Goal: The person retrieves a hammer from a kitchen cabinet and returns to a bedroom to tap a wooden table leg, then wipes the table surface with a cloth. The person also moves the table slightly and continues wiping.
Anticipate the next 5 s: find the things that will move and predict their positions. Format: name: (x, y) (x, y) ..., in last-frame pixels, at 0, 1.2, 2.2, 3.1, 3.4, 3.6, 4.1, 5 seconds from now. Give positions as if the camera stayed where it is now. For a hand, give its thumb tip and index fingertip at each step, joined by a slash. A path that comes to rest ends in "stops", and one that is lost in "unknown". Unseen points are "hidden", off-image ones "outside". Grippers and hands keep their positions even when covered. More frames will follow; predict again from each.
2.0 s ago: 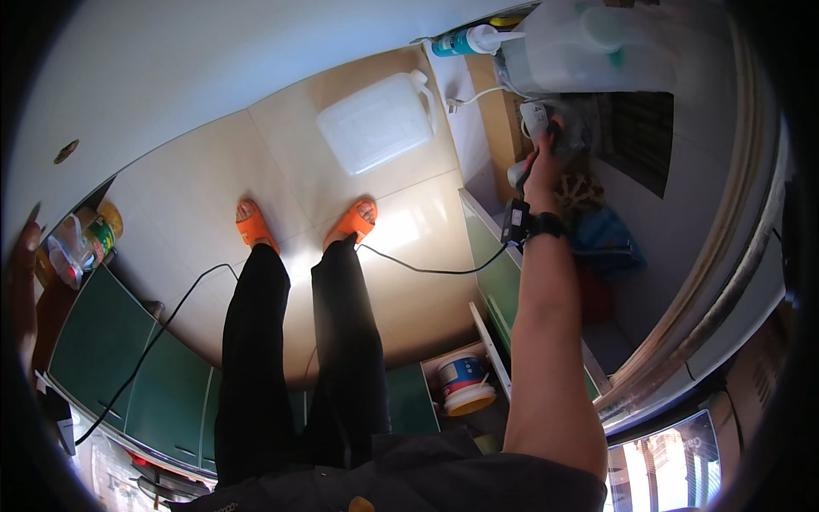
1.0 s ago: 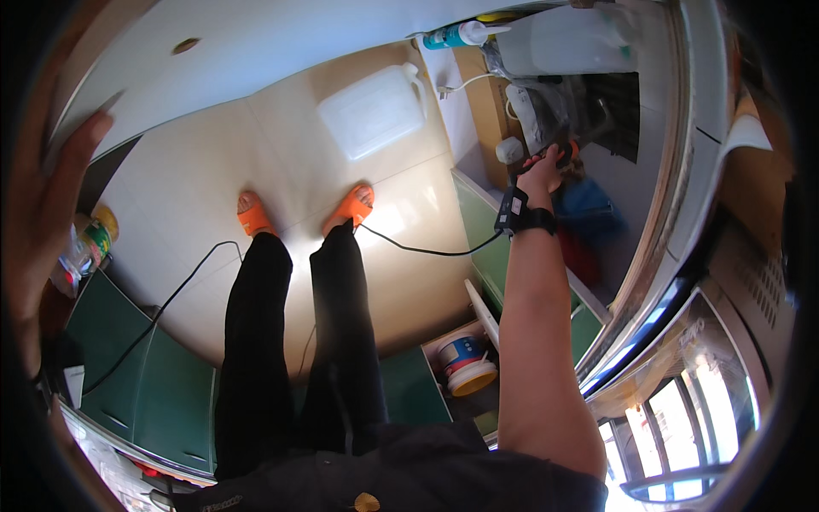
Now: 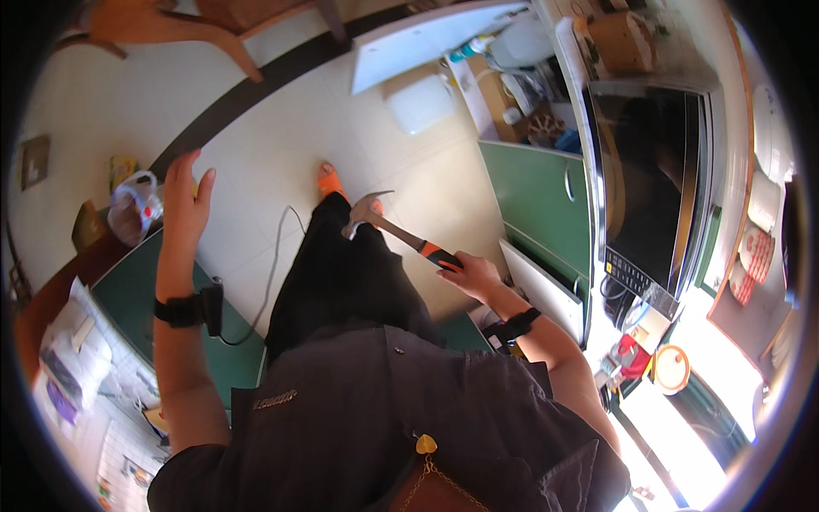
claw hammer with orange and black handle: (407, 238) (40, 132) hidden hidden hidden hidden hidden hidden
right hand: (440, 273)/(456, 269) (49, 128)/(55, 116) unknown

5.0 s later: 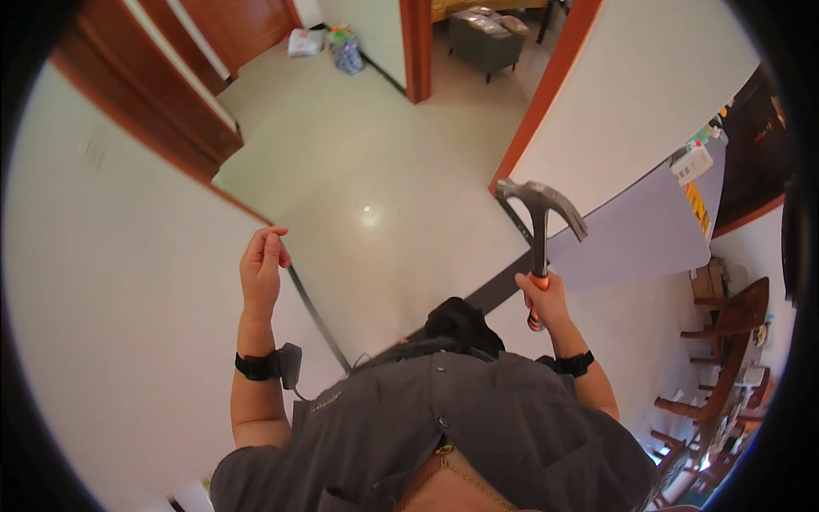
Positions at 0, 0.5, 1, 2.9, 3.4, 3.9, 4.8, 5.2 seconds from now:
claw hammer with orange and black handle: (539, 256) (498, 92) (502, 18) outside outside outside stops
left hand: (271, 234)/(286, 234) (307, 80)/(314, 83) outside unknown
right hand: (518, 278)/(527, 288) (483, 104)/(491, 114) (488, 22)/(492, 28) outside outside outside stops

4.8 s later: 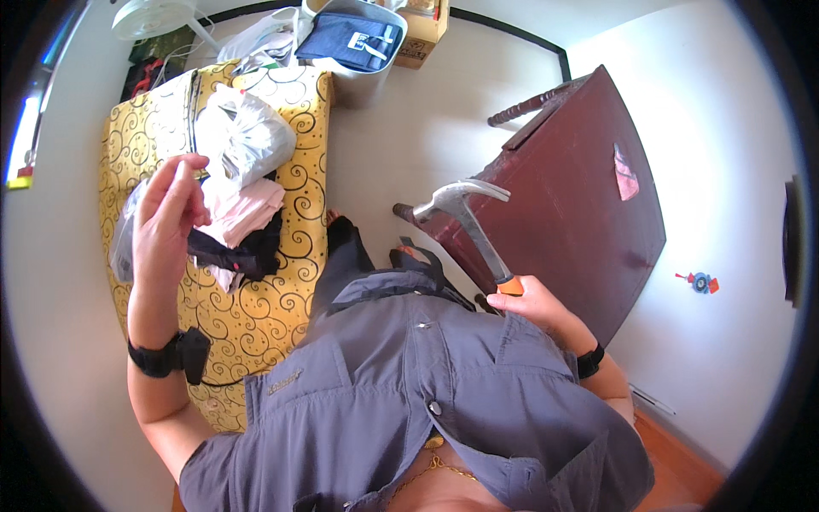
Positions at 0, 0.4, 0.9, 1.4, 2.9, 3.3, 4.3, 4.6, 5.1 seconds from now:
claw hammer with orange and black handle: (494, 260) (483, 244) (505, 209) (498, 129) (597, 45) (609, 61) (577, 54) (568, 58) (563, 59)
left hand: (181, 168)/(204, 164) (265, 32)/(280, 42) outside outside outside (607, 44)/(598, 46) (584, 66)/(580, 64) (575, 68)/(571, 67) (571, 69)/(566, 69)
right hand: (490, 300)/(505, 306) (470, 281)/(480, 290) (494, 224)/(495, 242) (486, 126)/(488, 147) (595, 38)/(591, 43) (606, 50)/(599, 55) (581, 64)/(587, 75) (574, 82)/(584, 97) (561, 81)/(577, 105)

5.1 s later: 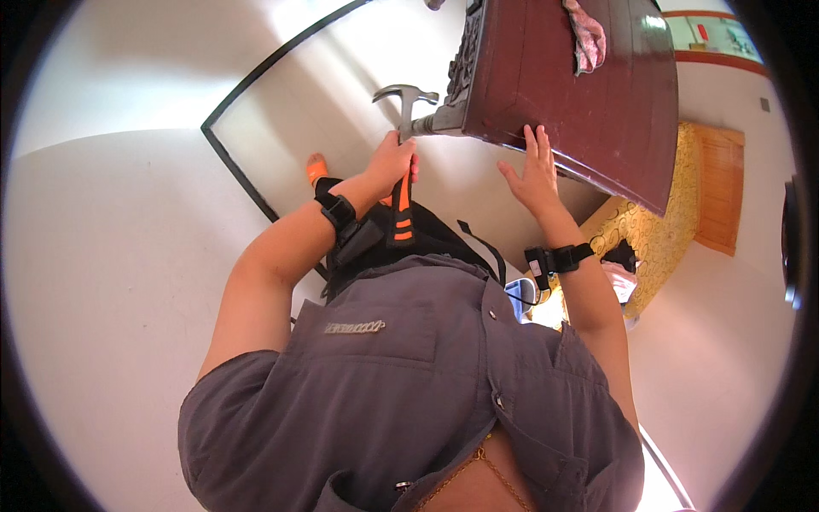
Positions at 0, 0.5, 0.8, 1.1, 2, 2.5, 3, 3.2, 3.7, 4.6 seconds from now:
claw hammer with orange and black handle: (403, 163) (407, 159) (409, 158) (406, 160) (410, 163) (417, 159) (417, 160) (415, 157) (421, 129) (564, 177)
left hand: (414, 140)/(412, 144) (421, 135)/(418, 141) (422, 137)/(417, 142) (419, 139)/(413, 144) (422, 142)/(417, 148) (427, 141)/(424, 145) (427, 140)/(424, 143) (426, 138)/(423, 141) (431, 110)/(422, 104) (447, 119)/(451, 105)

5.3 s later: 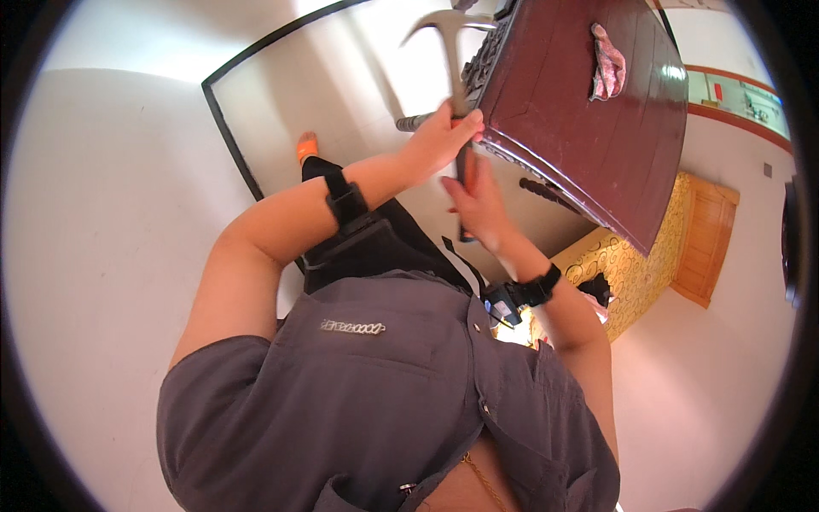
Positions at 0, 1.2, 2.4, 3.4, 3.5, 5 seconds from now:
claw hammer with orange and black handle: (461, 122) (411, 152) (467, 115) (636, 131) (637, 138) (458, 315)
left hand: (469, 112)/(464, 112) (432, 136)/(424, 141) (491, 116)/(481, 101) (460, 1)/outside outside (530, 92)/(558, 66)
right hand: (450, 179)/(464, 164) (500, 186)/(543, 151) (452, 210)/(461, 180) (613, 154)/(611, 154) (613, 154)/(610, 155) (453, 300)/(440, 305)

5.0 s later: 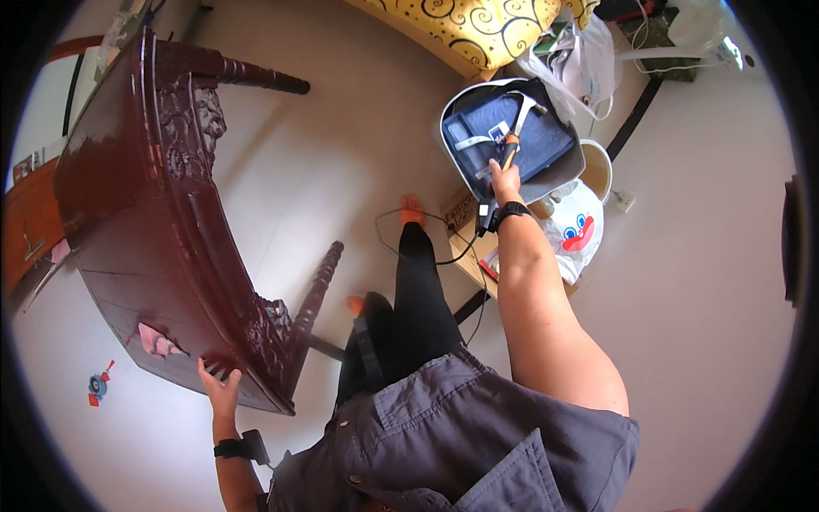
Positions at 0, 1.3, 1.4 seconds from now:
pink cloth: (159, 342) (163, 349) (164, 320)
left hand: (236, 372)/(201, 355) (277, 423)/(273, 418) (290, 423)/(283, 419)
right hand: (490, 160)/(503, 169) (165, 342)/(149, 335) (159, 318)/(138, 305)

